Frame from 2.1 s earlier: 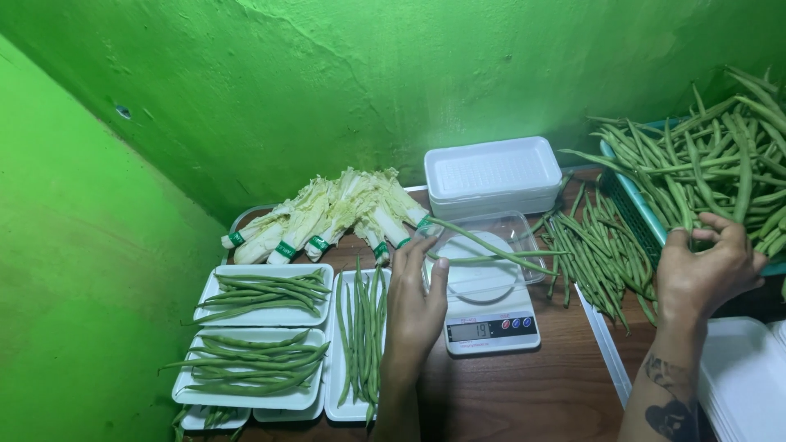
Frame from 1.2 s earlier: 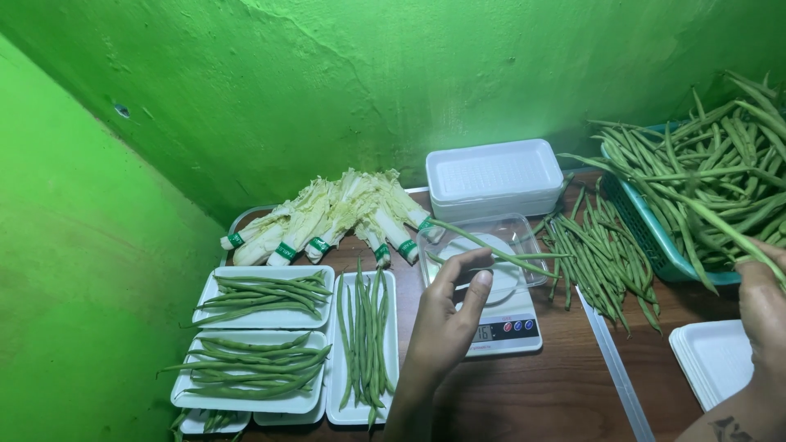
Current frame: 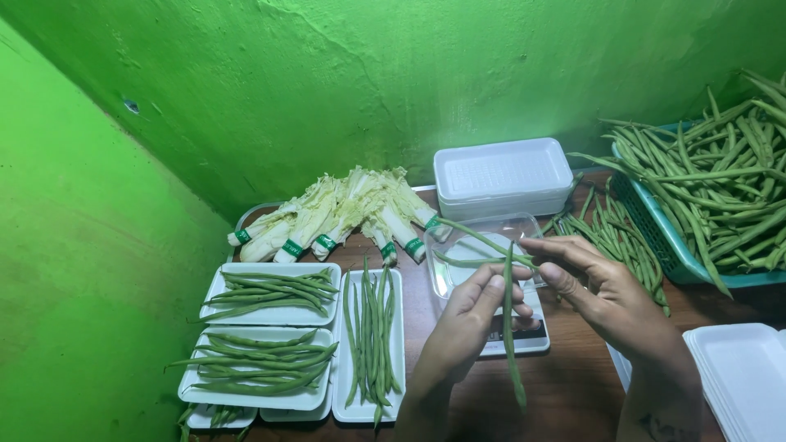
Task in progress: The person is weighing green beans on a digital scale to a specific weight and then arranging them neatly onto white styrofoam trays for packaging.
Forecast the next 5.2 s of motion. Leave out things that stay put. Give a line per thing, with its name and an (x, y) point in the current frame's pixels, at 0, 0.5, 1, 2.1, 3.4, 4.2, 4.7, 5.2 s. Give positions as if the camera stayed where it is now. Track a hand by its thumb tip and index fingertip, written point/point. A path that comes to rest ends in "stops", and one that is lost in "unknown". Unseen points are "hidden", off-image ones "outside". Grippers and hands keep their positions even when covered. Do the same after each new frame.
green bean: (508, 322) (533, 254) (487, 259) (499, 262) hidden hidden hidden hidden
green bean: hidden hidden hidden (615, 275) (519, 261) (511, 260) hidden hidden
green bean: hidden hidden hidden hidden hidden (698, 241) (683, 277) (546, 284)
left hand: (504, 278)/(528, 273) (471, 280)/(475, 278) (441, 294)/(443, 287) (499, 279)/(500, 252) (453, 271)/(459, 250) (463, 272)/(468, 257) (488, 280)/(496, 264) (536, 304)/(547, 301)
right hand: (540, 276)/(518, 248) (598, 219)/(596, 221) (508, 268)/(506, 246) (621, 250)/(624, 238) (584, 247)/(597, 242) (706, 281)/(709, 257) (736, 238)/(743, 234) (543, 280)/(548, 279)

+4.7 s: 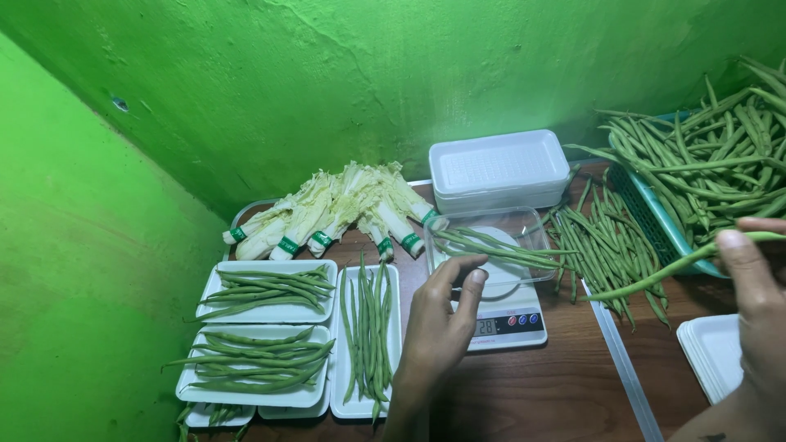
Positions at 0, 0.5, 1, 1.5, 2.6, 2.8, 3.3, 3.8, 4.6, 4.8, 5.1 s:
green bean: (675, 266) (538, 275) (547, 267) (493, 243) (497, 250) hidden hidden hidden hidden hidden hidden
green bean: hidden hidden hidden hidden hidden (592, 268) (538, 286) (539, 255) (495, 253) hidden hidden
left hand: (480, 272)/(488, 256) (527, 295)/(539, 292) (484, 286)/(491, 279) (439, 255)/(427, 226) (457, 263)/(460, 244) (475, 270)/(482, 251) (530, 308)/(536, 293) (484, 284)/(498, 270) (446, 264)/(445, 236) (448, 264)/(451, 240) (451, 265)/(456, 243)
right hand: (728, 226)/(735, 222) (535, 271)/(540, 270) (615, 248)/(623, 238) (542, 253)/(545, 240) unknown

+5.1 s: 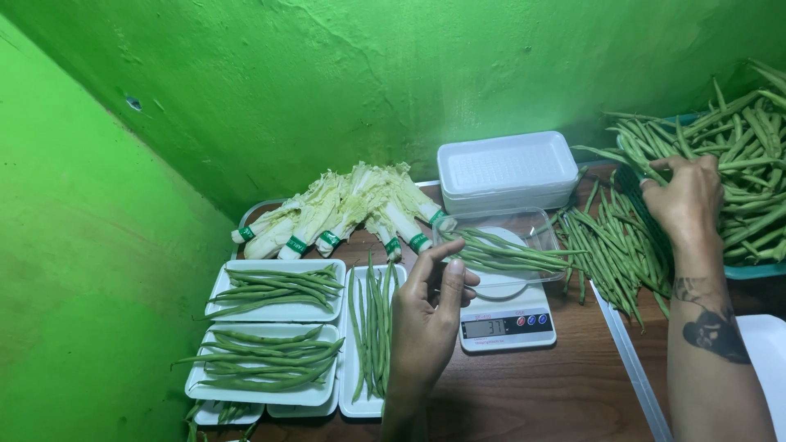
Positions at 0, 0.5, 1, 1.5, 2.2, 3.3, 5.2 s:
green bean: (651, 172) (698, 181) (547, 230) (458, 229) (493, 265) (505, 257) hidden
left hand: (460, 264)/(465, 242) (466, 265)/(470, 245) (530, 310)/(527, 307) (495, 277)/(485, 276) (437, 261)/(432, 258) (435, 257)/(407, 223) (473, 269)/(467, 241)
right hand: (645, 184)/(656, 165) (753, 164)/(756, 148) (555, 237)/(546, 222) (527, 314)/(525, 307) (586, 278)/(554, 280) (642, 237)/(629, 218) unknown

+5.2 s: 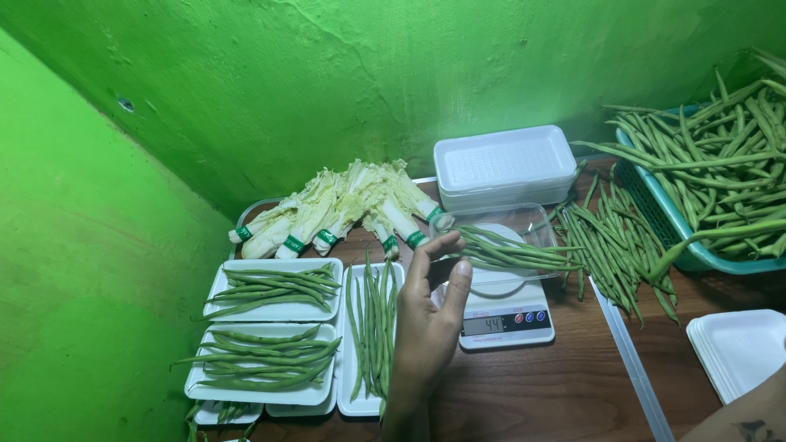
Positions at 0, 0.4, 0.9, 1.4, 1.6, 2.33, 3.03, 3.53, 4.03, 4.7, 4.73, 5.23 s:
curved green bean: hidden (533, 294) (584, 265) (504, 238) stops
green bean: hidden hidden hidden hidden hidden hidden (727, 219) (688, 208) (513, 265) (513, 265) (513, 265) hidden
left hand: (468, 266)/(462, 237) (549, 297)/(550, 274) (527, 305)/(534, 291) (455, 271)/(450, 248) (459, 273)/(456, 250) (462, 275)/(461, 255) (469, 277)/(466, 254) (473, 278)/(470, 254) (467, 276)/(463, 253) stops

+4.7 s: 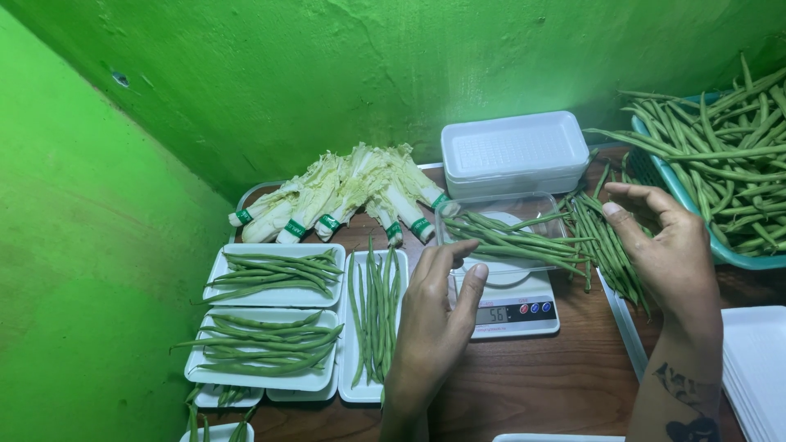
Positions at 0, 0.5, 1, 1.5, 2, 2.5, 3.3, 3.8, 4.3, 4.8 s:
curved green bean: (517, 227) (519, 226) (526, 210) (561, 185) (642, 166) (740, 177) stops
bunch of green beans: (512, 242) (512, 242) (512, 242) (512, 242) (512, 242) (512, 242) (512, 242) (512, 242) (502, 237) (539, 183)
white styrofoam tray: (515, 145) (515, 145) (515, 145) (515, 145) (515, 145) (515, 145) (512, 143) (466, 194) (423, 276) (447, 309)
left hand: (480, 266)/(476, 242) (480, 266)/(476, 242) (480, 267)/(476, 241) (482, 268)/(476, 244) (480, 268)/(474, 242) (483, 267)/(478, 244) (529, 289)/(535, 281) (428, 242)/(489, 232) (404, 266)/(408, 243) (439, 286)/(460, 270)
right hand: (608, 206)/(605, 191) (562, 227)/(554, 208) (559, 218)/(558, 207) (609, 202)/(607, 190) (681, 193)/(687, 179) (735, 195)/(756, 179) (509, 178)/(494, 167) (502, 222)/(496, 215) (506, 264)/(496, 220) (539, 207)/(533, 191)

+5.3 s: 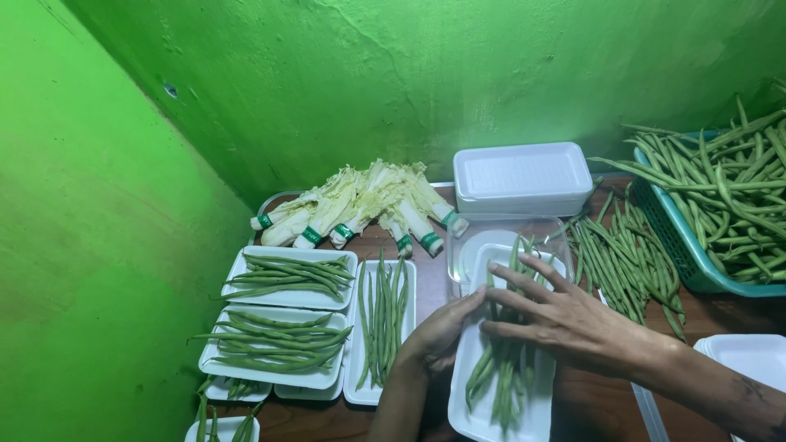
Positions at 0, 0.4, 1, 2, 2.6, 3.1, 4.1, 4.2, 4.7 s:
bunch of green beans: (508, 334) (504, 309) (516, 302) (509, 303) (504, 301) (498, 303) (366, 403) (367, 437) outside
white styrofoam tray: (507, 346) (511, 326) (515, 320) (511, 314) (502, 308) (499, 313) (367, 409) (366, 439) outside
left hand: (486, 287)/(510, 292) (483, 284)/(502, 281) (482, 280)/(497, 268) (499, 288)/(491, 265) (501, 288)/(491, 264) (447, 271)/(464, 256) (288, 390)/(267, 365) (260, 407)/(243, 382) (238, 430)/(226, 416)
right hand: (547, 330)/(485, 318) (498, 342)/(494, 308) (508, 334)/(506, 318) (520, 318)/(522, 300) (527, 325)/(532, 317) (541, 307)/(540, 277) (424, 394)/(408, 380) (414, 409)/(400, 400) (397, 436)/(394, 433)

